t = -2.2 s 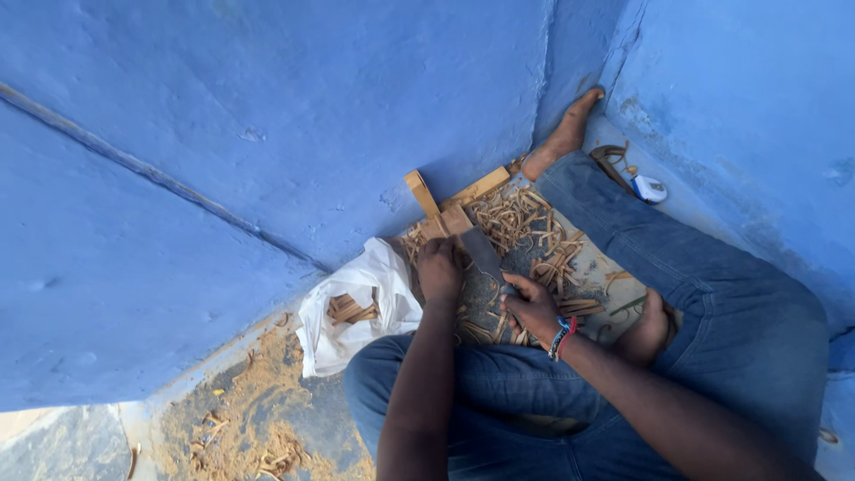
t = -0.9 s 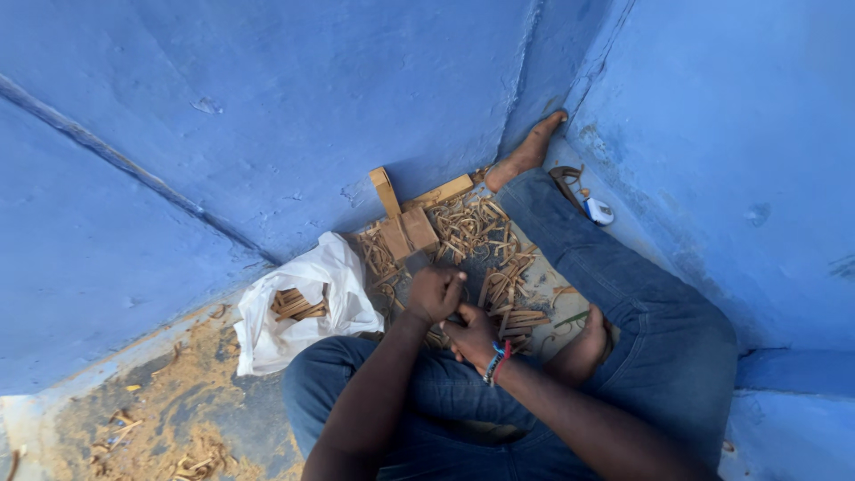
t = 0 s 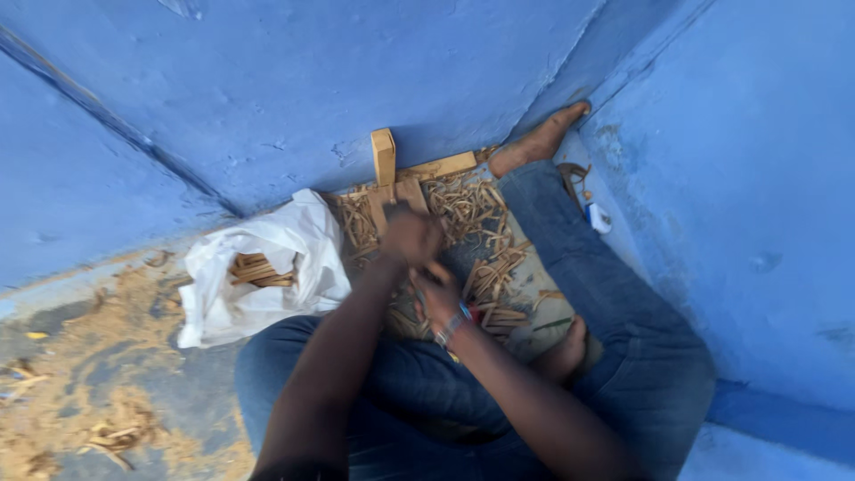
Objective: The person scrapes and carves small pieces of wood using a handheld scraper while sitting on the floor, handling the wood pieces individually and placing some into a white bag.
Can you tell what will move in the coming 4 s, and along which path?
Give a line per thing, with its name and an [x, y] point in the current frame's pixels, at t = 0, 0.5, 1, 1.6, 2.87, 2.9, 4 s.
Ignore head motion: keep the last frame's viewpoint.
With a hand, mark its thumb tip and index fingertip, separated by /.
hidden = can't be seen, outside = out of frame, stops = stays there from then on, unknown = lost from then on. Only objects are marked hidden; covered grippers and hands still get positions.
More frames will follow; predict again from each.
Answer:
wide flat metal scraper: [405, 228] [409, 249] [424, 252] [426, 269] [406, 255] [405, 251] [427, 231]
thin wooden stick: [395, 195] [387, 206] [379, 217] [385, 220] [395, 213] [395, 213] [383, 215]
left hand: [445, 223]/[436, 231] [403, 208]/[407, 202] [381, 247]/[384, 236] [381, 244]/[381, 215] [444, 250]/[437, 258] [443, 248]/[436, 257] [377, 249]/[383, 228]
right hand: [412, 273]/[412, 265] [403, 271]/[407, 257] [422, 277]/[427, 259] [429, 298]/[434, 272] [419, 298]/[416, 296] [418, 297]/[415, 295] [425, 265]/[432, 241]

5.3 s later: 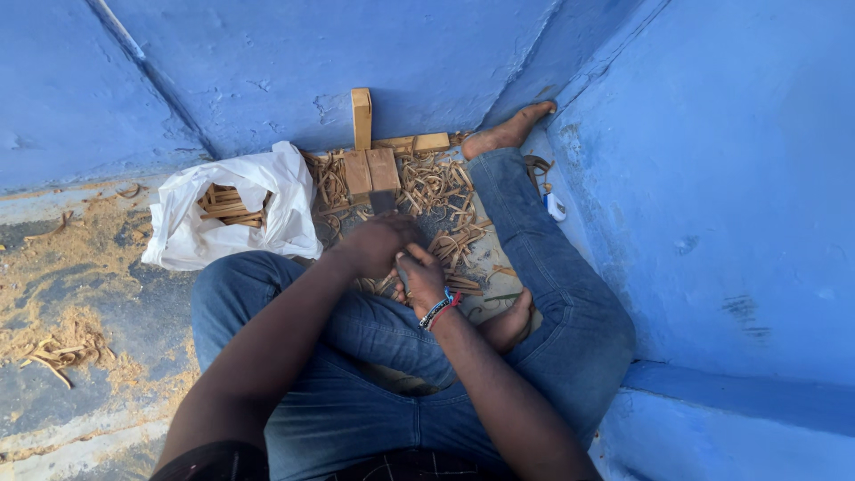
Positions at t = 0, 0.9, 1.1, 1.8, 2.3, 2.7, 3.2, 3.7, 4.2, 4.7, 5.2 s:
wide flat metal scraper: [389, 222] [378, 225] [381, 222] [375, 191] [385, 182] [433, 198] [397, 218] [400, 214] [401, 217] [401, 210] [387, 228]
left hand: [397, 262]/[416, 239] [414, 223]/[403, 239] [416, 219]/[406, 232] [413, 177]/[408, 191] [352, 153]/[363, 168] [362, 196]/[370, 181] [359, 205]/[369, 191] [365, 199]/[367, 190] [366, 194]/[369, 185] [415, 220]/[420, 208] [423, 231]/[415, 237]
right hand: [399, 256]/[398, 245] [392, 265]/[385, 262] [391, 265]/[384, 263] [387, 226]/[386, 221] [393, 212]/[398, 194] [426, 225]/[436, 205] [398, 246]/[403, 229] [401, 242]/[406, 225] [397, 243]/[406, 223] [403, 261]/[405, 242] [393, 271]/[392, 268]

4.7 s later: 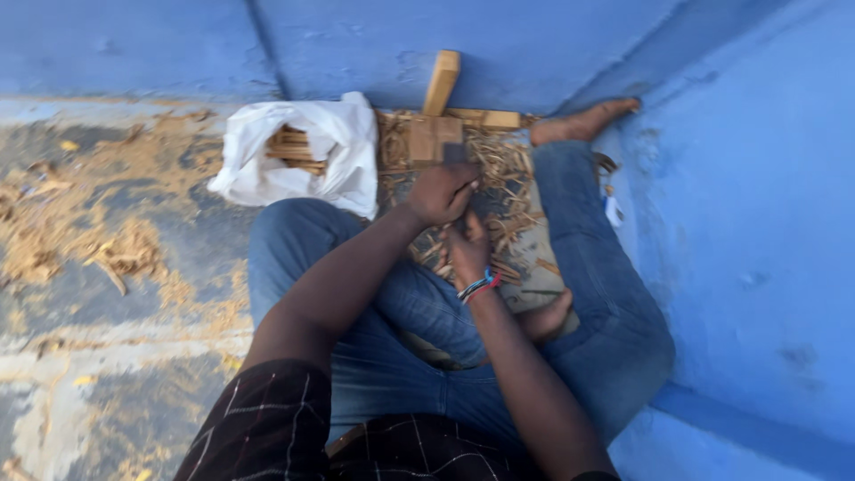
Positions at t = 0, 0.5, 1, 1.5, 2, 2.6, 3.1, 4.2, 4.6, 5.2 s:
wide flat metal scraper: [457, 178] [438, 193] [436, 193] [429, 184] [439, 178] [469, 176] [443, 194] [461, 178] [450, 191] [432, 181]
left hand: [472, 190]/[478, 179] [474, 203]/[463, 207] [471, 201]/[465, 205] [465, 194]/[461, 195] [468, 148]/[464, 155] [482, 195]/[478, 202] [477, 200]/[466, 208] [420, 167]/[431, 151] [422, 161]/[425, 153] [468, 186]/[458, 192]
right hand: [446, 229]/[452, 211] [434, 237]/[433, 233] [431, 242]/[432, 236] [428, 230]/[425, 225] [431, 193]/[429, 192] [461, 213]/[455, 207] [448, 234]/[442, 234] [459, 202]/[464, 185] [451, 216]/[456, 200] [428, 227]/[428, 221]

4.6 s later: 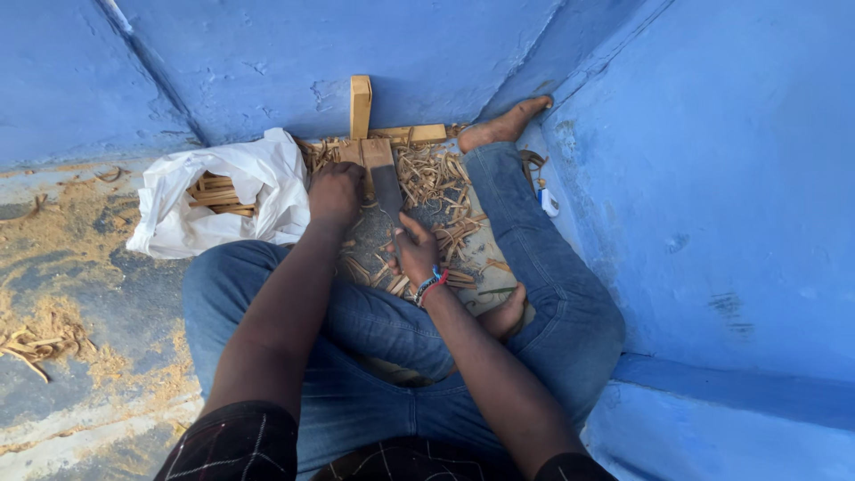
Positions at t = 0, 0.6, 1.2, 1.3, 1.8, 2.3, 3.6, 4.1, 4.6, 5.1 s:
wide flat metal scraper: [391, 206] [372, 199] [368, 172] [388, 179] [421, 182] [398, 192] [372, 183] [383, 176] [396, 187] [389, 193]
left hand: [359, 181]/[361, 173] [407, 198]/[400, 206] [394, 154]/[393, 163] [370, 143]/[371, 143] [355, 173]/[364, 167] [367, 185]/[361, 166] [406, 191]/[402, 198] [363, 140]/[369, 136] [353, 179]/[360, 167] [352, 180]/[360, 165]
right hand: [396, 230]/[399, 213] [377, 244]/[376, 238] [376, 212]/[374, 203] [389, 208]/[393, 190] [415, 215]/[427, 194] [395, 223]/[402, 203] [380, 225]/[376, 226] [381, 209]/[387, 187] [393, 214]/[400, 195] [388, 218]/[394, 201]

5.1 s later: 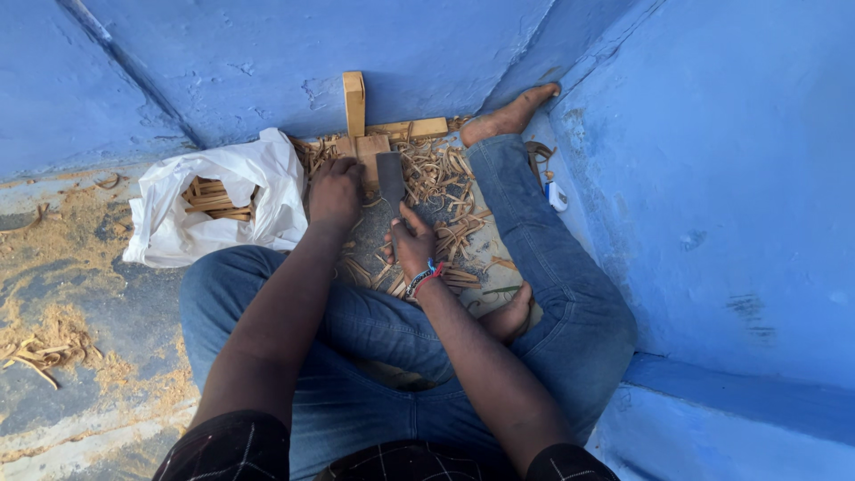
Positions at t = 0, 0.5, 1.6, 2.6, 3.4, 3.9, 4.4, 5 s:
wide flat metal scraper: [393, 195] [386, 195] [392, 202] [379, 191] [466, 184] [463, 161] [450, 184] [455, 180]
thin wooden stick: [357, 152] [360, 151] [358, 157] hidden [351, 164] [366, 204] [382, 187] [347, 187]
left hand: [354, 184]/[362, 168] [360, 183]/[362, 163] [362, 187]/[358, 166] [356, 178]/[341, 142] [357, 164]/[363, 161] [363, 187]/[365, 182] [375, 174]/[377, 168] [308, 181]/[317, 173]
right hand: [393, 222]/[399, 203] [391, 224]/[395, 205] [395, 232]/[399, 212] [382, 214]/[386, 201] [464, 211]/[464, 197] [453, 215]/[475, 183] [450, 230]/[464, 201] [453, 220]/[465, 193]

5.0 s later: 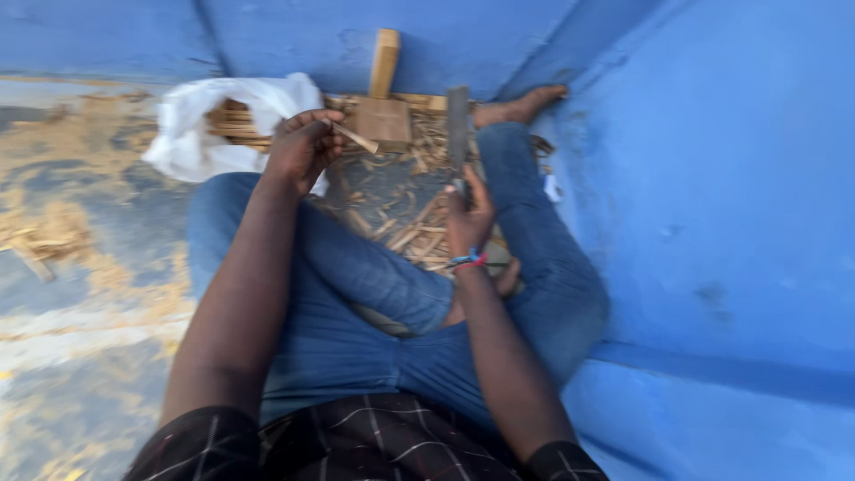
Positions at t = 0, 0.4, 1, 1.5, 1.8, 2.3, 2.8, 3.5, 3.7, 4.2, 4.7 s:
wide flat metal scraper: [458, 148] [467, 141] [522, 147] [511, 151] [500, 153] [466, 157] [437, 167] [395, 177] [397, 181] [382, 174] [384, 157]
thin wooden stick: hidden hidden hidden [400, 230] [399, 224] [385, 196] [372, 115] [372, 122] [376, 112] [379, 119] hidden
left hand: [320, 121]/[330, 115] [208, 95]/[201, 85] [333, 174]/[335, 171] [394, 238]/[394, 226] [403, 220]/[402, 204] [391, 175]/[398, 165] [363, 140]/[372, 132] [370, 147]/[372, 136] [378, 149]/[381, 130] [415, 185]/[400, 194] [420, 137]/[409, 153]
right hand: [449, 186]/[464, 163] [455, 181]/[468, 162] [498, 178]/[513, 167] [493, 183]/[507, 171] [482, 185]/[496, 173] [454, 192]/[464, 178] [429, 202]/[438, 187] [397, 210]/[402, 192] [395, 214]/[403, 197] [376, 221]/[373, 219] [381, 181]/[379, 178]

